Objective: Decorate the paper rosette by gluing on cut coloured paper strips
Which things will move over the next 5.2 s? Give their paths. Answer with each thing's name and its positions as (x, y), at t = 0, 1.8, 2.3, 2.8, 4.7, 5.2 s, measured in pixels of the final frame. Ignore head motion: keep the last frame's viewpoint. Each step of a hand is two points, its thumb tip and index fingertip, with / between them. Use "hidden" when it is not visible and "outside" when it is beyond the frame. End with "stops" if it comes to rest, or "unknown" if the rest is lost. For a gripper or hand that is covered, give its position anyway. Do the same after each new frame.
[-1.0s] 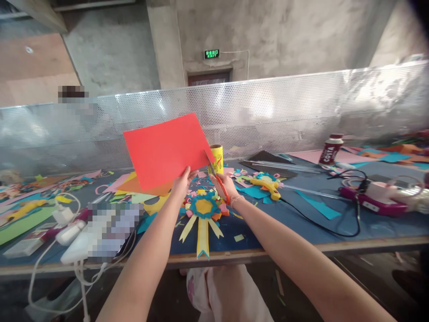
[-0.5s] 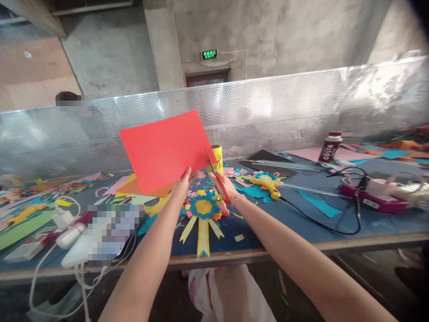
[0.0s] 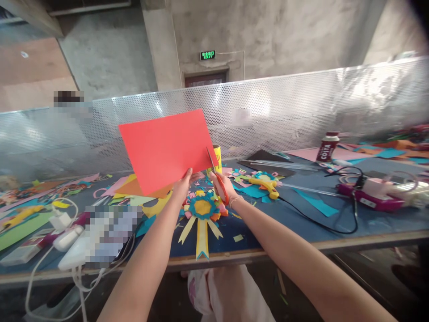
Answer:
red paper sheet: (166, 149) (172, 149) (179, 150) stops
red-handled scissors: (217, 176) hidden hidden (220, 175) (227, 174) (226, 174)
left hand: (192, 167)/(196, 172) (195, 168)/(198, 173) (198, 171)/(201, 175) (196, 170)/(196, 171) (207, 175)/(204, 175) (206, 175)/(204, 176)

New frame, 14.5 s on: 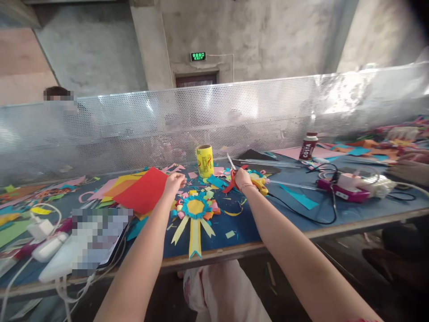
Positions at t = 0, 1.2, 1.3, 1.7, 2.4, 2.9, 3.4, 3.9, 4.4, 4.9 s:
red-handled scissors: (235, 173) (225, 185) (228, 198) (234, 197) stops
red paper strip: hidden (197, 170) (195, 170) (206, 174) (201, 183) (200, 179) (209, 177) (226, 163) (223, 161) (219, 164)
paper rosette with yellow tails: (195, 207) (195, 207) (195, 207) (195, 207) (195, 207) (195, 207) (196, 210) (200, 200) (207, 199) (212, 200)
left hand: (185, 175)/(184, 176) (198, 180)/(196, 177) (196, 178)/(195, 176) (203, 183)/(204, 181) (197, 178)/(197, 176) (197, 176)/(197, 174) (194, 202)/(185, 197) (202, 192)/(196, 184) (208, 191)/(205, 169) (211, 192)/(210, 168)
right hand: (232, 175)/(233, 174) (218, 187)/(220, 181) (222, 193)/(222, 188) (212, 168)/(212, 159) (202, 183)/(199, 175) (197, 184)/(201, 181) (205, 178)/(210, 179) (222, 163)/(224, 166) (221, 163)/(223, 164) (217, 170)/(217, 168)

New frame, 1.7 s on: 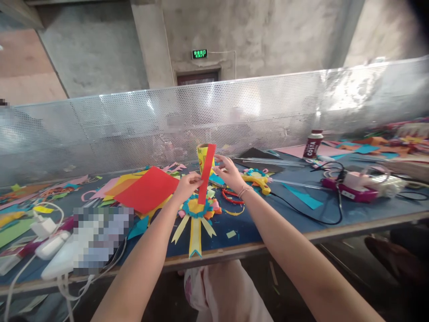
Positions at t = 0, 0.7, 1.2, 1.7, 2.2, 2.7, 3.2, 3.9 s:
red paper strip: (207, 173) (202, 181) (200, 178) (210, 176) (227, 161) (224, 159) (220, 163) (212, 170)
paper rosette with yellow tails: (196, 207) (196, 207) (196, 207) (196, 209) (201, 200) (208, 198) (213, 199) (213, 199)
left hand: (204, 182)/(204, 180) (197, 177)/(197, 174) (198, 174)/(198, 173) (195, 201)/(186, 196) (203, 191)/(197, 183) (209, 190)/(206, 168) (212, 191)/(210, 167) (213, 191)/(210, 167)
right hand: (213, 167)/(213, 157) (202, 182)/(200, 174) (198, 183)/(202, 180) (206, 177)/(211, 178) (223, 162)/(225, 164) (222, 162)/(225, 162) (218, 169)/(218, 166) (215, 181)/(214, 180)

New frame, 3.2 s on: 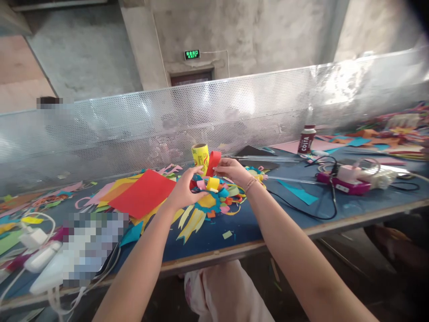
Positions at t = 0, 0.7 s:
red paper strip: (214, 163) (206, 170)
right hand: (212, 169)/(212, 167) (210, 182)/(209, 180)

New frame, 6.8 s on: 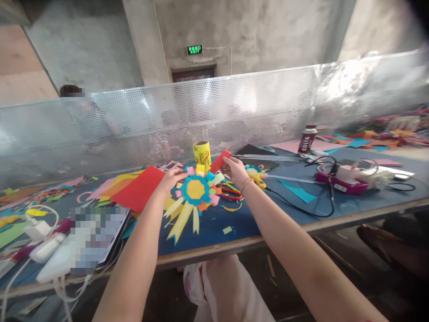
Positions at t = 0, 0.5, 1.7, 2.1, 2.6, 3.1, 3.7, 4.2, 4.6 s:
red paper strip: (220, 162) (207, 172) (191, 173) (188, 172) (184, 170) stops
paper rosette with yellow tails: (196, 189) (189, 197) stops
yellow glue gun: (255, 176) (255, 176) (247, 164) (231, 157) (214, 166) stops
left hand: (192, 175)/(188, 176) (200, 175)/(197, 175) (193, 176)/(191, 174) (192, 174)/(188, 173) (188, 170)/(185, 171) stops
right hand: (220, 159)/(221, 160) (209, 168)/(208, 166) (246, 170)/(249, 169) (227, 166)/(235, 160) (218, 175)/(222, 170) stops

